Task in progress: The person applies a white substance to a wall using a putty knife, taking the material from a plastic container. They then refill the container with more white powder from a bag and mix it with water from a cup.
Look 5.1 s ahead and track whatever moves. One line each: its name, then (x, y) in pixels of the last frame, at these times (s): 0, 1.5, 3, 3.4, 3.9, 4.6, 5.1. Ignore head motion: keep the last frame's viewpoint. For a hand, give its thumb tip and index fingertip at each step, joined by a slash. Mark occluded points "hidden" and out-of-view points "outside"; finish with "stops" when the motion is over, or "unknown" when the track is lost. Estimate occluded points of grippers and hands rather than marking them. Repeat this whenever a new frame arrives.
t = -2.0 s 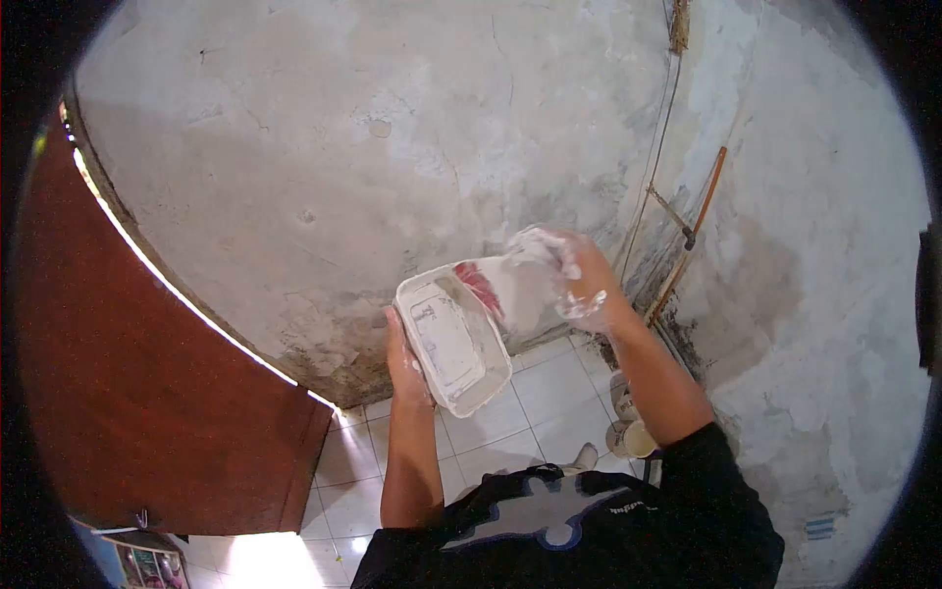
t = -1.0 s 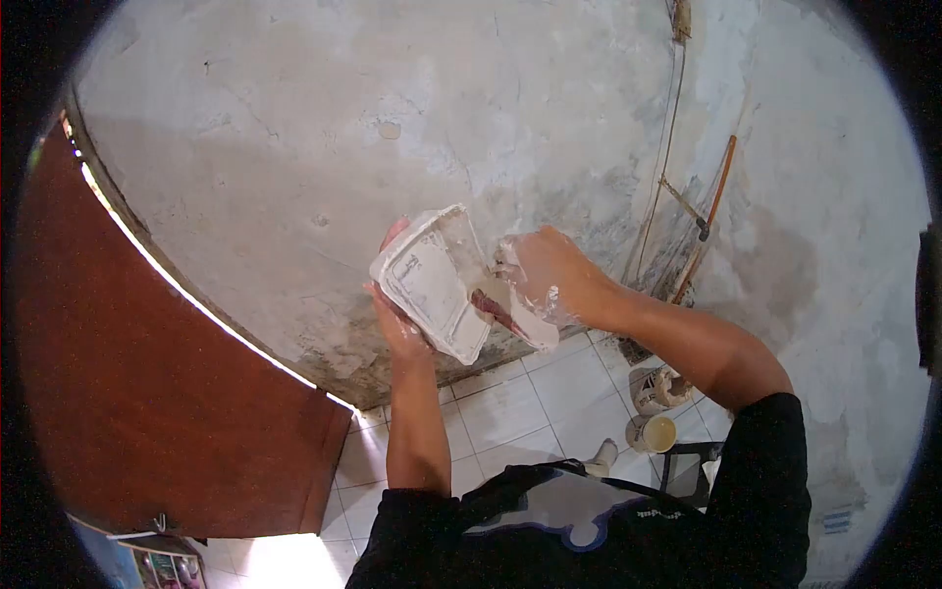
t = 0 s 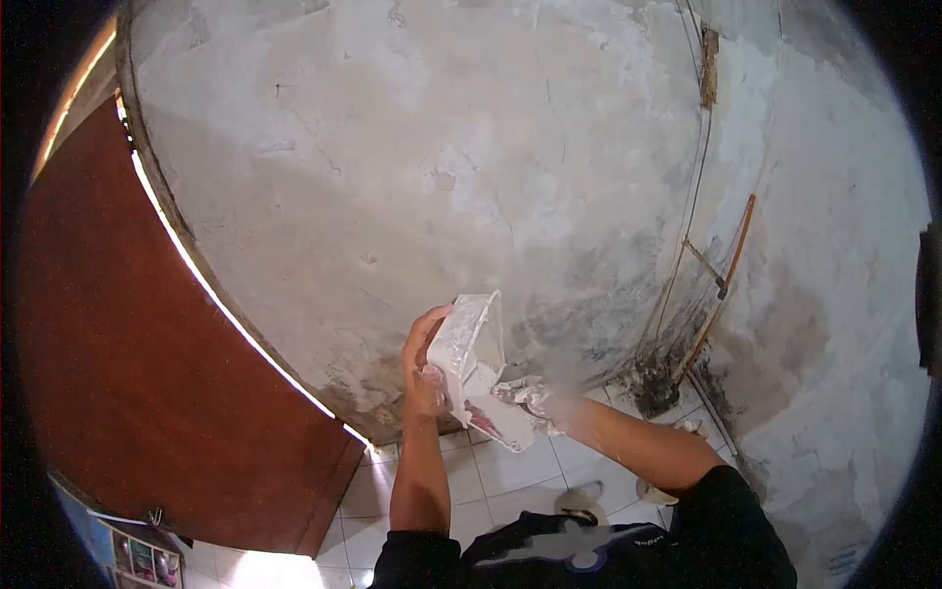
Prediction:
white rectangular plastic tub: (468, 350) (269, 334) (294, 319) (291, 325) (285, 325) (288, 325) (312, 333)
plaster-covered putty knife: (500, 411) (369, 287) (375, 298) (384, 288) (392, 266) (447, 333) (412, 311)
left hand: (432, 372)/(449, 308) (242, 341)/(259, 322) (264, 307)/(282, 291) (258, 316)/(274, 301) (255, 312)/(271, 299) (259, 314)/(277, 298) (280, 319)/(296, 306)
right hand: (499, 392)/(491, 395) (388, 295)/(387, 290) (380, 319)/(373, 297) (386, 310)/(380, 288) (385, 287)/(391, 266) (445, 343)/(450, 330) (407, 323)/(409, 321)

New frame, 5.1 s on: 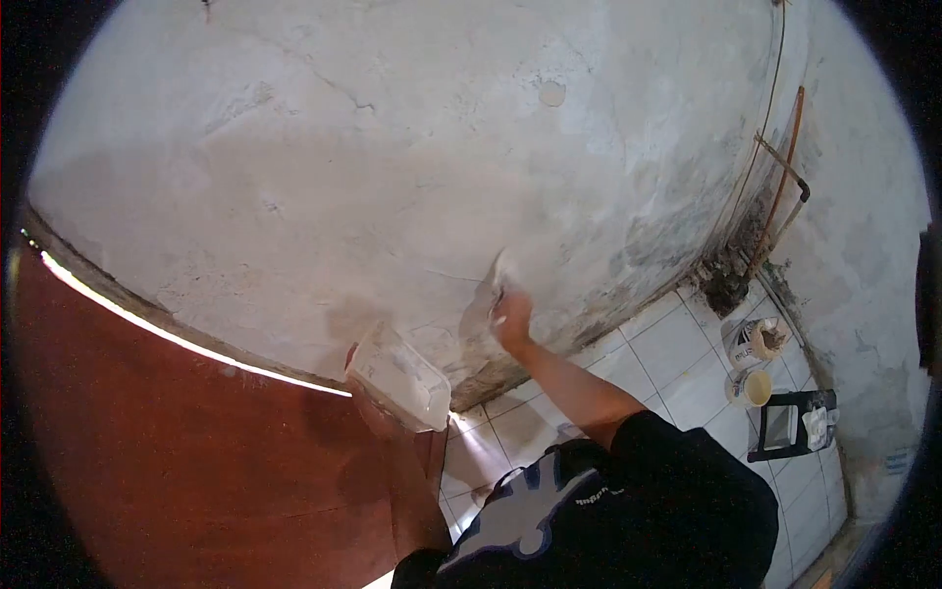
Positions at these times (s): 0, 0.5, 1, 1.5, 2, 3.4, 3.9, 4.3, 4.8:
white rectangular plastic tub: (400, 378) (436, 355) (431, 366) (437, 371) (473, 345) (597, 393) (611, 340) (620, 316) (632, 340)
plaster-covered putty knife: (503, 280) (549, 280) (548, 307) (552, 272) (555, 320) (641, 361) (654, 340) (662, 322) (666, 355)
left hand: (346, 382)/(358, 346) (383, 354)/(398, 322) (380, 363)/(393, 332) (386, 370)/(401, 341) (420, 339)/(442, 314) (544, 366)/(579, 349) (575, 290)/(615, 298) (596, 268)/(635, 283) (613, 300)/(639, 314)
right hand: (502, 298)/(503, 295) (554, 302)/(551, 284) (562, 322)/(552, 302) (548, 283)/(555, 272) (561, 323)/(560, 315) (671, 360)/(670, 327) (678, 342)/(687, 324) (695, 339)/(701, 324) (730, 399)/(728, 400)

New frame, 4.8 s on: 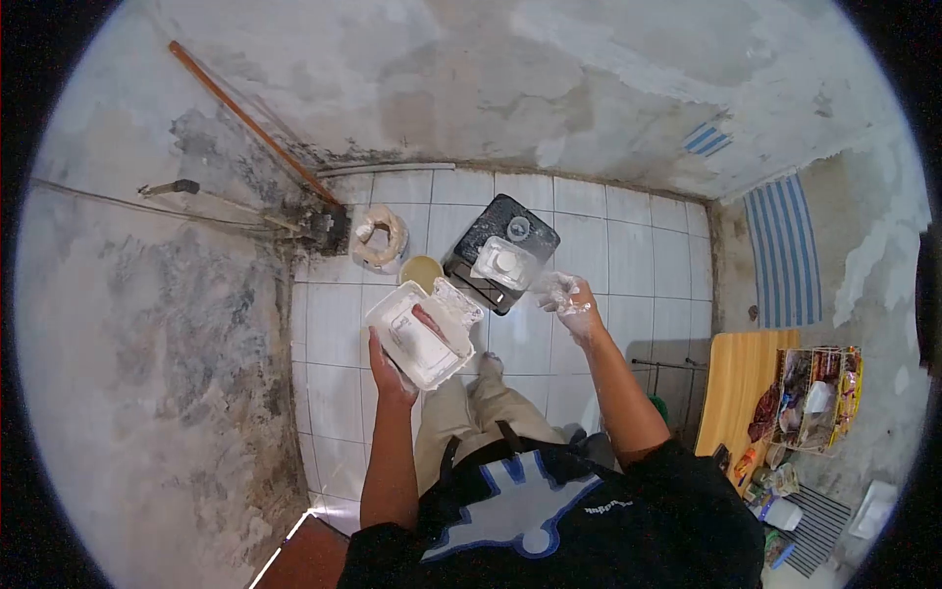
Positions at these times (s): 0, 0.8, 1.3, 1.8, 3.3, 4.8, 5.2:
white rectangular plastic tub: (419, 336) (442, 288) (441, 268) (366, 292) (401, 329) (398, 314) (408, 295)
plaster-covered putty knife: (449, 311) (461, 324) (460, 318) (369, 357) stops
clear plastic water cup: (518, 228) (518, 228) (527, 240) (428, 221) (422, 288) (408, 288) (417, 280)
left hand: (371, 329)/(397, 312) (406, 274)/(427, 273) (407, 263)/(424, 261) (335, 304)/(349, 293) (382, 344)/(390, 341) (380, 327)/(389, 324) (391, 306)/(400, 301)
right hand: (540, 283)/(536, 284) (519, 272)/(526, 261) (525, 270)/(530, 255) (445, 241)/(453, 228) (430, 300)/(434, 278) (418, 296)/(416, 277) (432, 291)/(421, 280)

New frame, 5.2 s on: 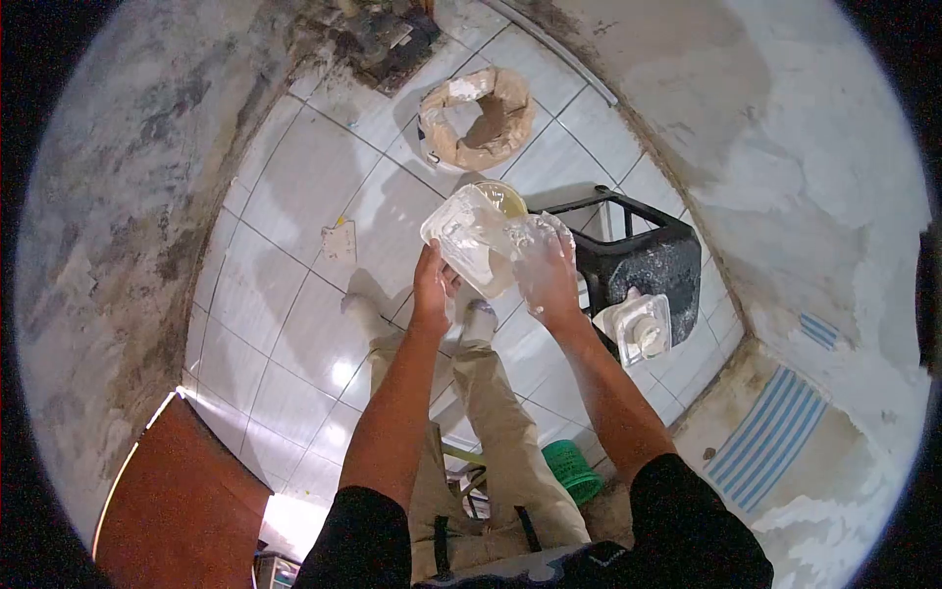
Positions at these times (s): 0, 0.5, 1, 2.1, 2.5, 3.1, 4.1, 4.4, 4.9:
white rectangular plastic tub: (471, 240) (524, 246) (592, 251) (316, 293) (288, 296) (295, 301) (535, 260) (597, 276) (605, 295)
plaster-covered putty knife: (340, 240) (340, 240) (340, 240) (340, 240) (343, 236) (354, 222) (681, 232) (683, 266) (681, 264)
clear plastic water cup: (514, 240) (564, 248) (697, 277) (643, 266) hidden hidden hidden hidden hidden
left hand: (434, 242)/(449, 235) (490, 242)/(500, 234) (557, 236)/(561, 226) (280, 312)/(297, 292) (264, 319)/(277, 301) (271, 326)/(284, 306) (478, 251)/(494, 233) (566, 262)/(567, 254) (589, 282)/(580, 274)
right hand: (518, 268)/(515, 239) (574, 283)/(588, 253) (685, 289)/(713, 280) (379, 253)/(375, 225) (341, 255)/(326, 245) (342, 240)/(330, 230) (716, 258)/(714, 248) (710, 288)/(708, 280) (688, 307)/(691, 298)

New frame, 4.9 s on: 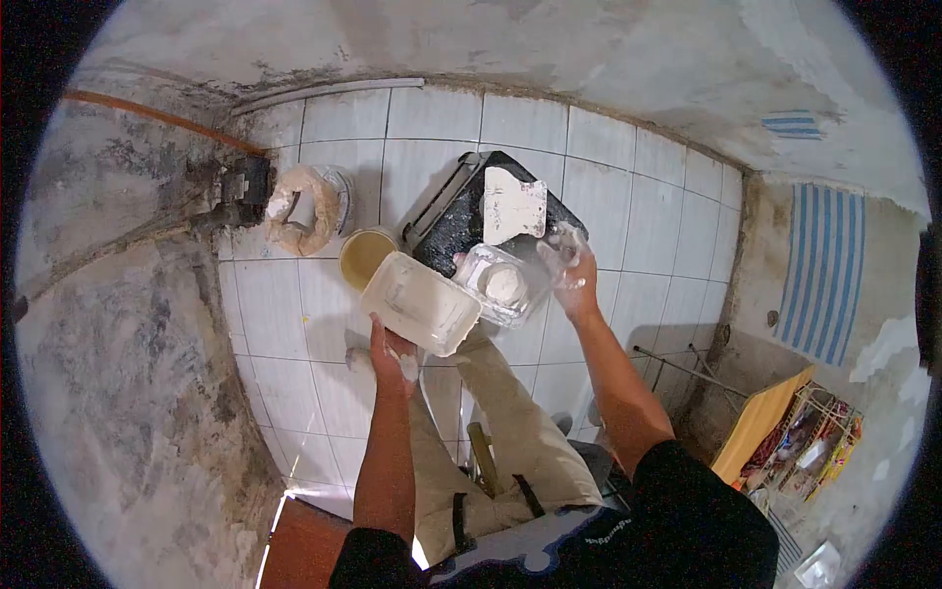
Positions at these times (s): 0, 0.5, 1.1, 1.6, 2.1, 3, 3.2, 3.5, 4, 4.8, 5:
white rectangular plastic tub: (421, 303) (415, 318) (277, 427) hidden hidden hidden hidden hidden outside (154, 394) (181, 345)
powder-coated plastic scoop cup: (502, 284) (502, 284) (460, 350) hidden hidden hidden hidden hidden hidden (130, 300) (267, 238)
left hand: (373, 316)/(392, 299) (369, 335)/(387, 315) (212, 472)/(239, 413) unknown
right hand: (541, 247)/(553, 228) (518, 310)/(514, 287) (503, 422)/(532, 342) unknown

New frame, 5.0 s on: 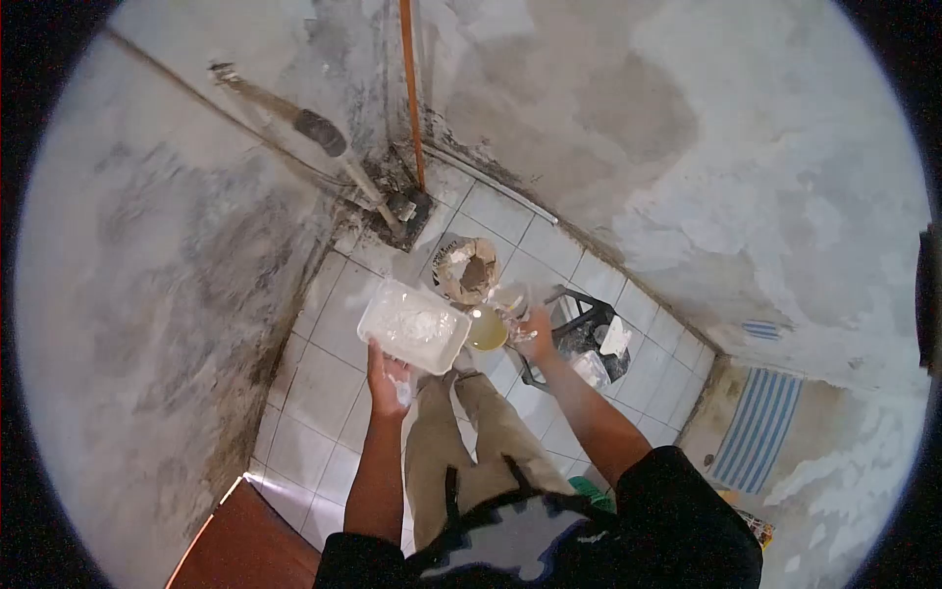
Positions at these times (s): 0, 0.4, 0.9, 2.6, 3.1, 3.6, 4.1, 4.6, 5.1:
white rectangular plastic tub: (414, 325) (418, 301) (423, 294) (419, 298) (420, 309) (432, 319) (456, 362) (440, 414) (465, 457)
powder-coated plastic scoop cup: (509, 302) (474, 278) hidden (473, 278) (470, 273) (510, 275) (571, 403) (545, 462) (570, 546)
left hand: (372, 340)/(390, 323) (387, 304)/(400, 299) (394, 294)/(403, 292) (390, 300)/(401, 297) (390, 316)/(401, 310) (387, 329)/(403, 315) (379, 373)/(408, 343) (358, 432)/(396, 395) (377, 477)/(410, 429)
right hand: (501, 312)/(526, 283) (469, 280)/(476, 269) (470, 279)/(475, 272) (469, 271)/(466, 266) (474, 268)/(473, 262) (536, 285)/(534, 268) (601, 434)/(604, 363) (541, 503)/(578, 430) (561, 574)/(613, 514)

